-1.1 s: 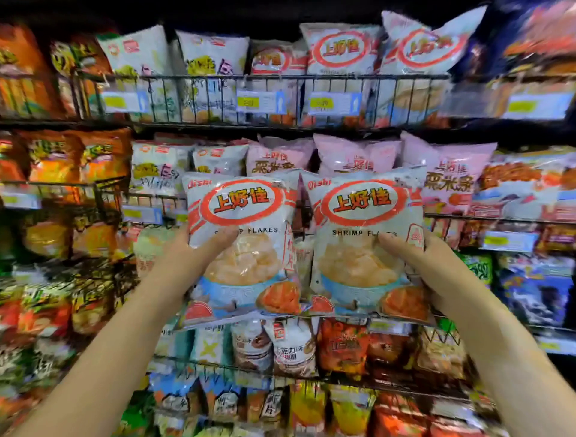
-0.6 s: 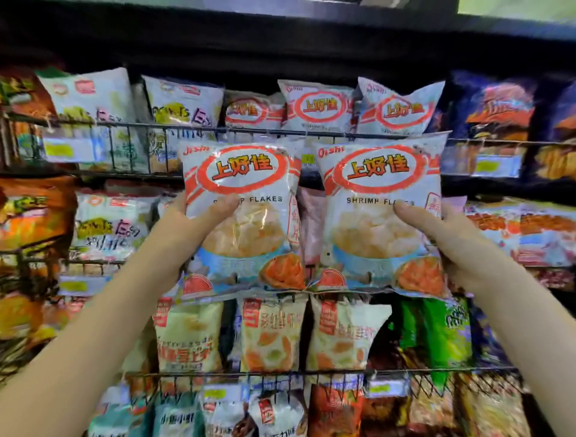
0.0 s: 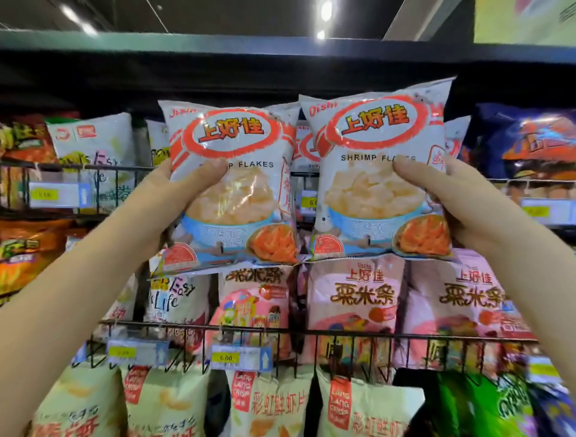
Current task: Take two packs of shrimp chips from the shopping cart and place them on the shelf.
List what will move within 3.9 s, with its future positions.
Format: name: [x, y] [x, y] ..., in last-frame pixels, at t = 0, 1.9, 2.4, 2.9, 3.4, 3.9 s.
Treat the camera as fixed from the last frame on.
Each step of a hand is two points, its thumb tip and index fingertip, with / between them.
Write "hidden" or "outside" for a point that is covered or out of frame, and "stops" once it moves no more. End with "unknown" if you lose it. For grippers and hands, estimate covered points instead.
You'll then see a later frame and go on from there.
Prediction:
white Oishi shrimp flakes bag: [232, 187] [227, 183] [251, 128] [234, 88] [225, 95] [243, 148]
white Oishi shrimp flakes bag: [378, 173] [340, 162] [332, 155] stops
left hand: [223, 164]/[219, 156] [218, 163]/[216, 150] [249, 108]/[242, 102] [211, 69]/[200, 54] [214, 111]/[191, 79] [233, 152]/[215, 144]
right hand: [398, 167]/[385, 160] [342, 165]/[365, 164] [309, 81]/[315, 107] [252, 99]/[280, 83] [243, 118]/[273, 82] [249, 154]/[286, 133]

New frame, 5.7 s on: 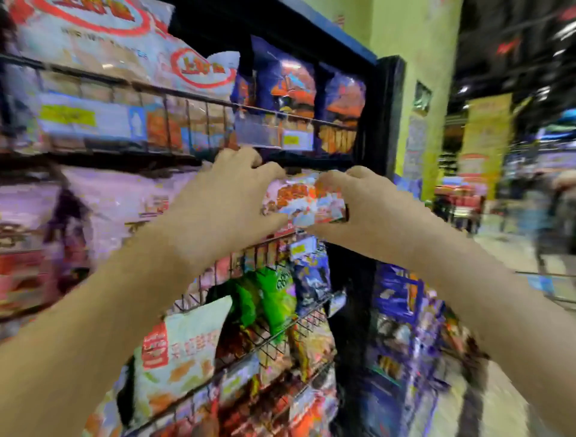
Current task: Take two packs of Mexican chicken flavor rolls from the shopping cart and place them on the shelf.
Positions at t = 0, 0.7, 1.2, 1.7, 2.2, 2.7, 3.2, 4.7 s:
left hand: [297, 215]/[274, 180] outside outside [571, 268]/[564, 256] [569, 270]/[562, 260] [566, 269]/[558, 263] [541, 271]/[536, 269] [528, 313]/[514, 303]
right hand: [304, 226]/[313, 181] outside outside outside outside outside [555, 266]/[559, 265] [547, 293]/[549, 294]

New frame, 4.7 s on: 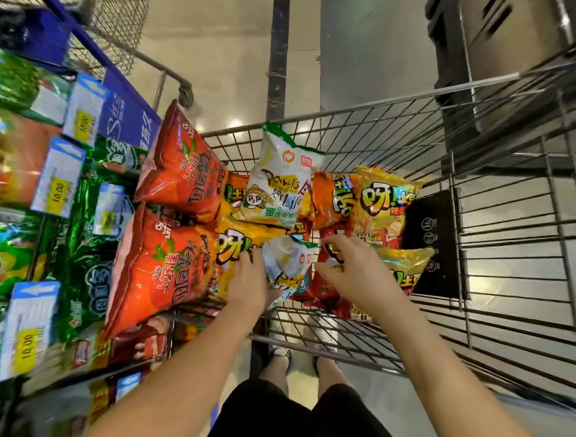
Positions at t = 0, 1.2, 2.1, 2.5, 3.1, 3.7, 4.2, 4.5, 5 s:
white and green Mexican chicken rolls bag: [286, 264] [239, 230] [234, 219] [223, 204] [106, 186] outside hidden hidden hidden
white and green Mexican chicken rolls bag: [281, 180] [291, 171] [322, 190] [362, 165] [345, 94] [148, 341] hidden hidden hidden
left hand: [284, 290]/[256, 249] [231, 231]/[228, 213] [226, 222]/[220, 201] [199, 205]/[186, 170] outside/[27, 147] outside unknown
right hand: [317, 260]/[326, 234] [284, 202]/[309, 189] [316, 204]/[321, 189] [374, 154]/[367, 149] [361, 103]/[347, 90] [129, 371]/[163, 320] unknown

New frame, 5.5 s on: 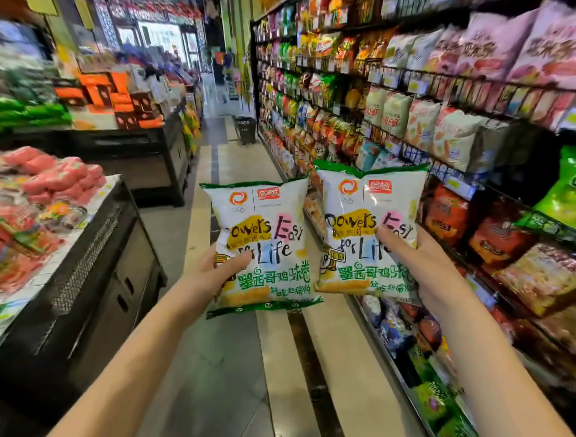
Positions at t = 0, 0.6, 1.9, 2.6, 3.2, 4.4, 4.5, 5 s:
white and green Mexican chicken rolls bag: [261, 248] [236, 144] [331, 62] [343, 25] outside [360, 1] [361, 2] outside
white and green Mexican chicken rolls bag: [369, 232] [305, 136] [373, 58] [383, 15] outside outside outside outside
left hand: [248, 257]/[255, 246] [232, 142]/[234, 147] [324, 60]/[334, 65] [341, 27]/[356, 24] outside [358, 2]/outside [359, 3]/outside outside
right hand: [382, 225]/[385, 210] [306, 122]/[327, 125] [366, 44]/[399, 45] [380, 9]/[388, 13] outside outside outside outside

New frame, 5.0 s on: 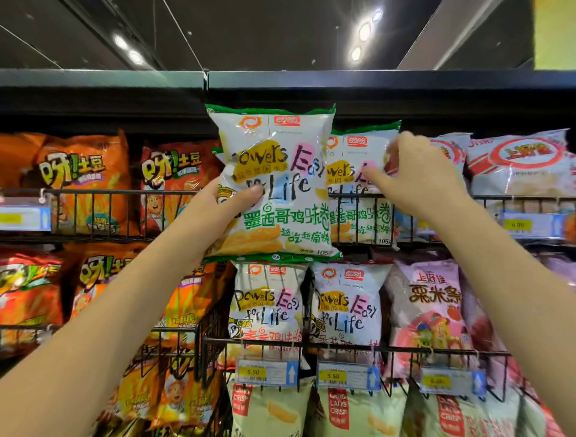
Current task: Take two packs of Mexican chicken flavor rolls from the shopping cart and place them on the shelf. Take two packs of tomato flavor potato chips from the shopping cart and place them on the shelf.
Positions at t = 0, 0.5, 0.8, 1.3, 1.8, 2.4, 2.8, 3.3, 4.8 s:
white and green Mexican chicken rolls bag: [273, 183] [258, 97] [261, 137] [261, 175] [259, 182] [254, 184] hidden hidden hidden
white and green Mexican chicken rolls bag: [360, 185] [344, 179] [344, 179] [344, 179] [344, 179] [344, 179] hidden hidden hidden
left hand: [261, 184]/[259, 183] [250, 122]/[227, 92] [247, 156]/[227, 108] [249, 168]/[230, 158] [251, 180]/[223, 175] [370, 280]/[354, 233] outside unknown
right hand: [361, 166]/[388, 156] [279, 118]/[301, 100] [275, 157]/[296, 154] [267, 167]/[299, 160] [265, 178]/[294, 177] [392, 286]/[400, 241] outside unknown

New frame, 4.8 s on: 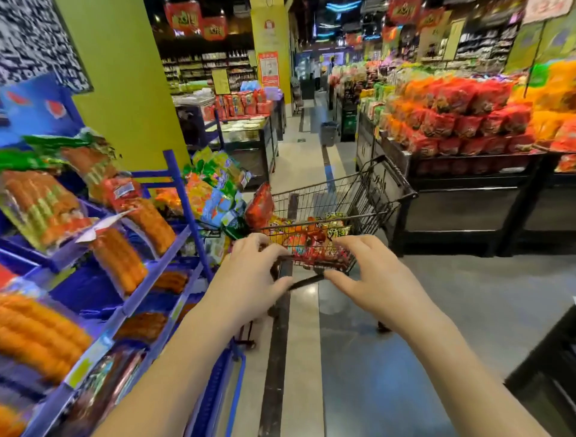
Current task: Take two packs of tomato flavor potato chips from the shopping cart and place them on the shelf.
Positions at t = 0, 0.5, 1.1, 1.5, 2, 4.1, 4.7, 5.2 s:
red tomato potato chips bag: [256, 214] [256, 214] [256, 214] [256, 214] [255, 219] [256, 214] [269, 191] [267, 177]
red tomato potato chips bag: [263, 198] [263, 198] [263, 198] [263, 198] [263, 198] [271, 186] [295, 166] [299, 154]
left hand: [294, 275]/[288, 246] [299, 214]/[291, 201] [274, 190]/[270, 184] [272, 191]/[267, 187] [264, 209]/[244, 210] [264, 199]/[255, 203] [268, 164]/[260, 174] [267, 148]/[257, 154]
right hand: [325, 268]/[332, 232] [317, 207]/[319, 190] [288, 179]/[289, 172] [280, 179]/[278, 174] [277, 186]/[273, 183] [273, 182]/[273, 181] [294, 157]/[297, 158] [297, 141]/[300, 143]

